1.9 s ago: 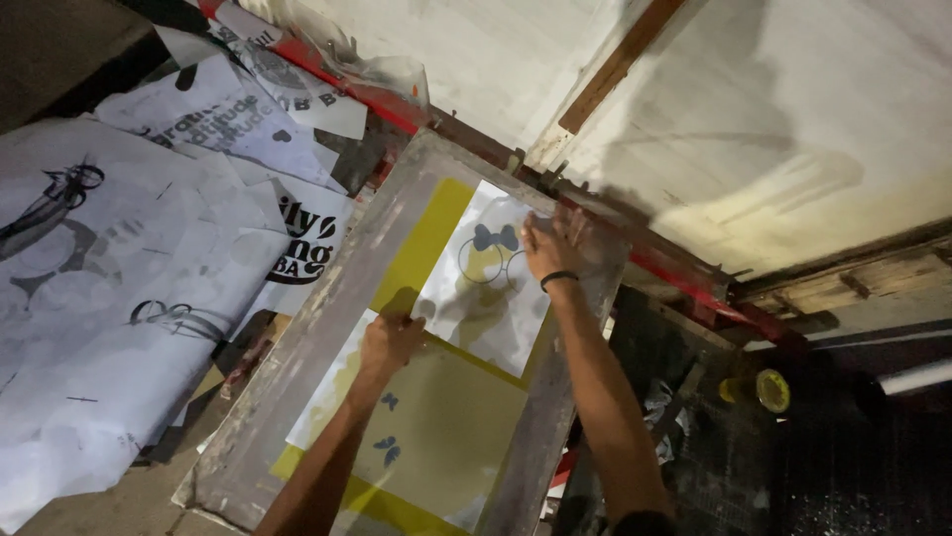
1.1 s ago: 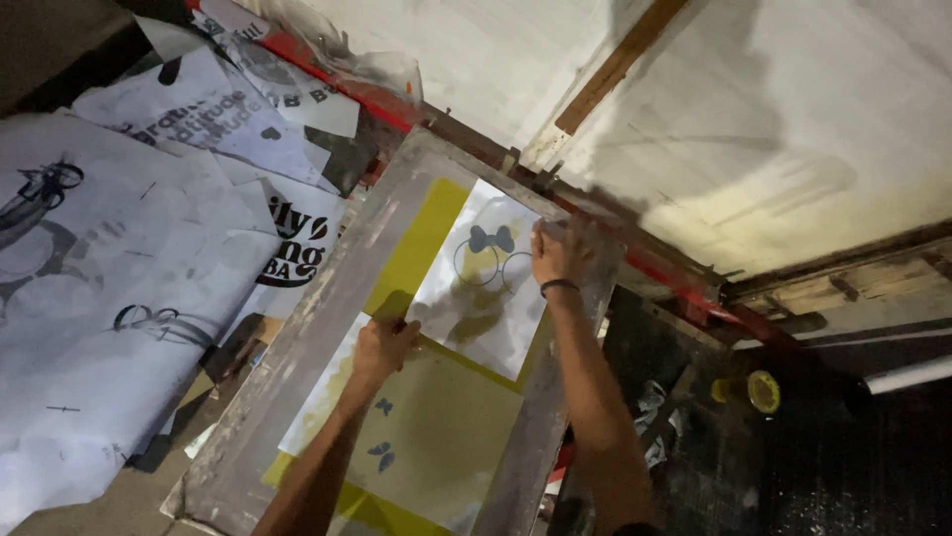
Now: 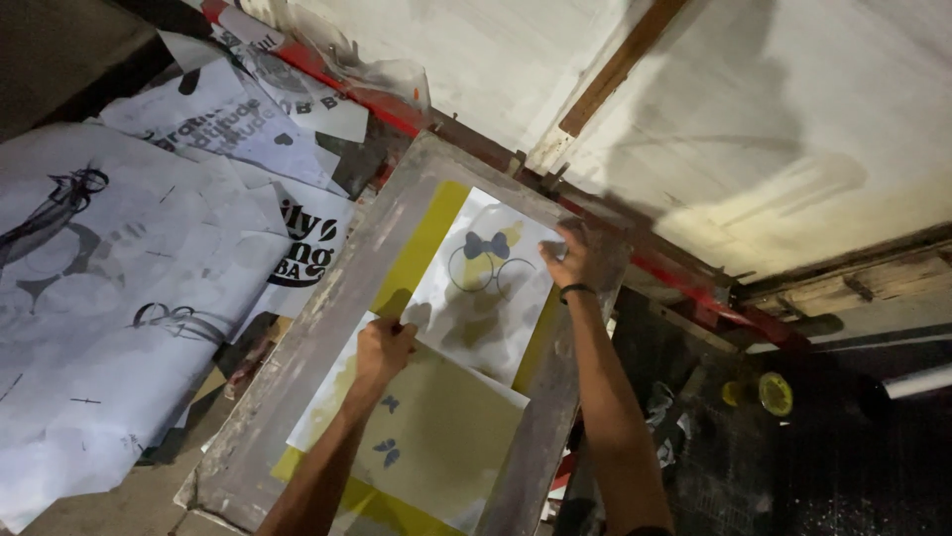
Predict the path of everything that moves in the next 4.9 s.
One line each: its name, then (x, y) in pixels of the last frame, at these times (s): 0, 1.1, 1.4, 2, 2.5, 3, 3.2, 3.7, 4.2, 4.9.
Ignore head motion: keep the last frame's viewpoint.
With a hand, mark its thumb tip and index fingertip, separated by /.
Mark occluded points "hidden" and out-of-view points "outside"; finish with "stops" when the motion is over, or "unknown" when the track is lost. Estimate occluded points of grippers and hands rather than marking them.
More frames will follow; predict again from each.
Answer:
white paper sheet with bow and glasses print: (483, 286) (484, 285) (485, 290) (484, 292) (482, 292) (475, 298) (471, 301) (467, 302) (468, 300) (469, 293)
left hand: (413, 330)/(411, 345) (410, 322)/(411, 334) (410, 319)/(411, 334) (408, 329)/(410, 342) (407, 338)/(402, 347) (395, 344)/(388, 348) (391, 345)/(385, 351) (392, 348)/(381, 356) stops
right hand: (538, 248)/(554, 229) (496, 392)/(525, 368) (508, 397)/(537, 369) (531, 359)/(542, 350) (510, 363)/(544, 343) (499, 374)/(534, 349) (498, 374)/(531, 349) (488, 381)/(523, 345) (460, 365)/(497, 303) (534, 289)/(557, 275)

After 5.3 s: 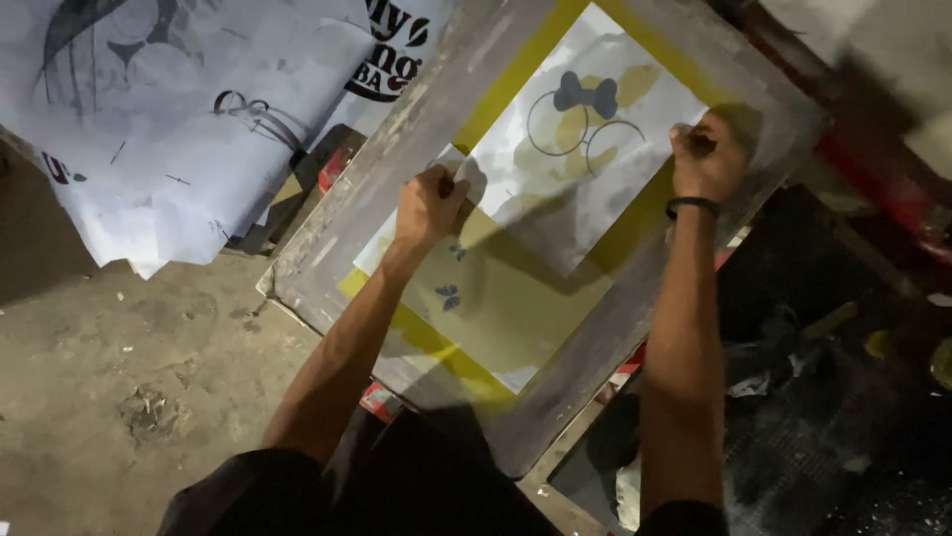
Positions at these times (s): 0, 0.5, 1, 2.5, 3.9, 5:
right hand: (673, 129)/(702, 116) (674, 126)/(690, 120) (673, 129)/(697, 118) (681, 100)/(723, 87) (686, 107)/(721, 98) (687, 105)/(724, 98)

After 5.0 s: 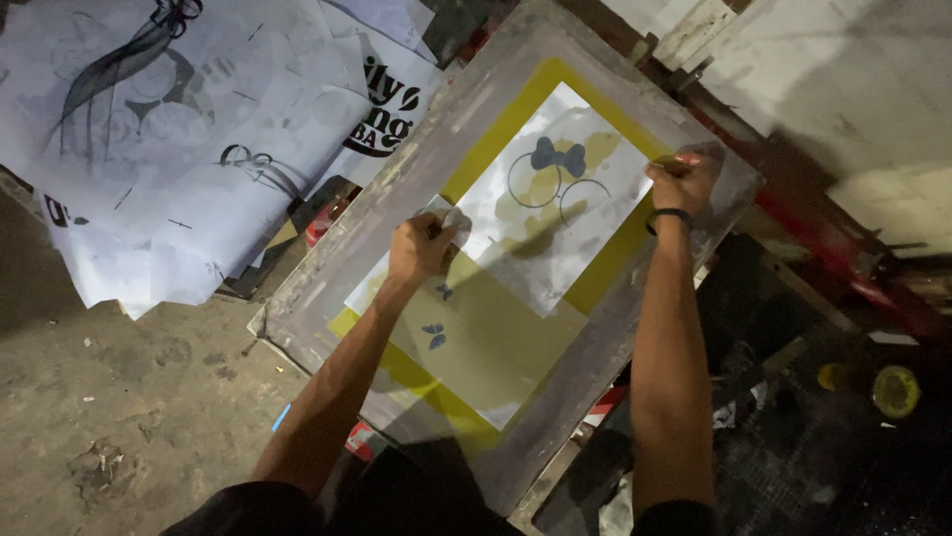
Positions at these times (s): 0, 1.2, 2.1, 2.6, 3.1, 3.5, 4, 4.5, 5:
left hand: (458, 231)/(445, 238) (458, 236)/(444, 240) (457, 230)/(438, 215) stops
right hand: (647, 162)/(678, 157) (641, 159)/(667, 155) (539, 236)/(551, 195) (496, 187)/(515, 148) (536, 164)/(584, 148) (533, 177)/(592, 175) (543, 210)/(573, 201) (511, 188)/(551, 169) (520, 243)/(578, 216)

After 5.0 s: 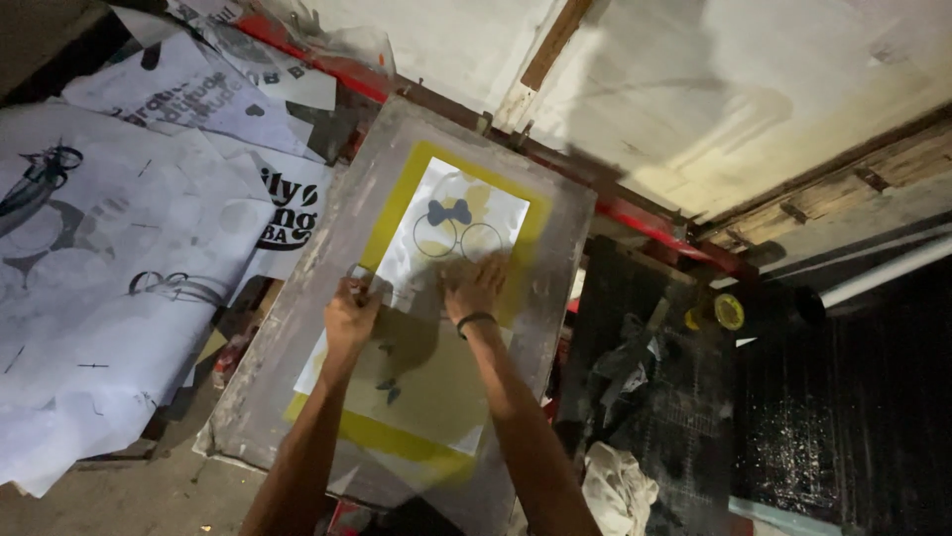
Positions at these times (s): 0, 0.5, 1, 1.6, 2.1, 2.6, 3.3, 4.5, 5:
right hand: (441, 289)/(480, 254) (425, 317)/(471, 278) (419, 326)/(449, 275) (440, 233)/(454, 201) (440, 287)/(436, 253) (413, 256)/(442, 228) (430, 228)/(467, 206) (435, 269)/(472, 232) (434, 220)/(457, 197)

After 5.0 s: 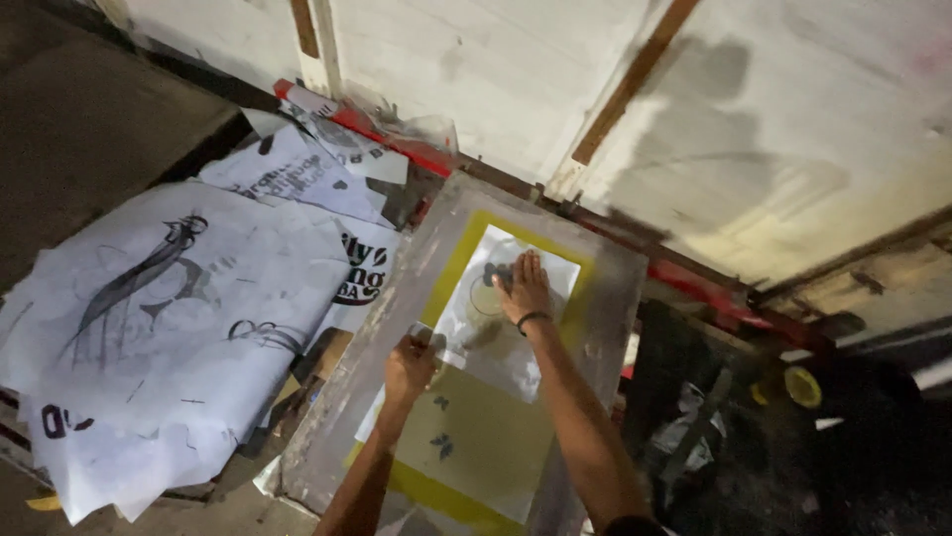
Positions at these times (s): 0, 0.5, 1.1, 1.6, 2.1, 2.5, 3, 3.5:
right hand: (487, 281)/(509, 261) (469, 286)/(487, 254) (490, 267)/(519, 248) (475, 258)/(500, 243) (510, 282)/(540, 265) (503, 314)/(544, 288) (448, 363)/(462, 325) (464, 393)/(497, 340)

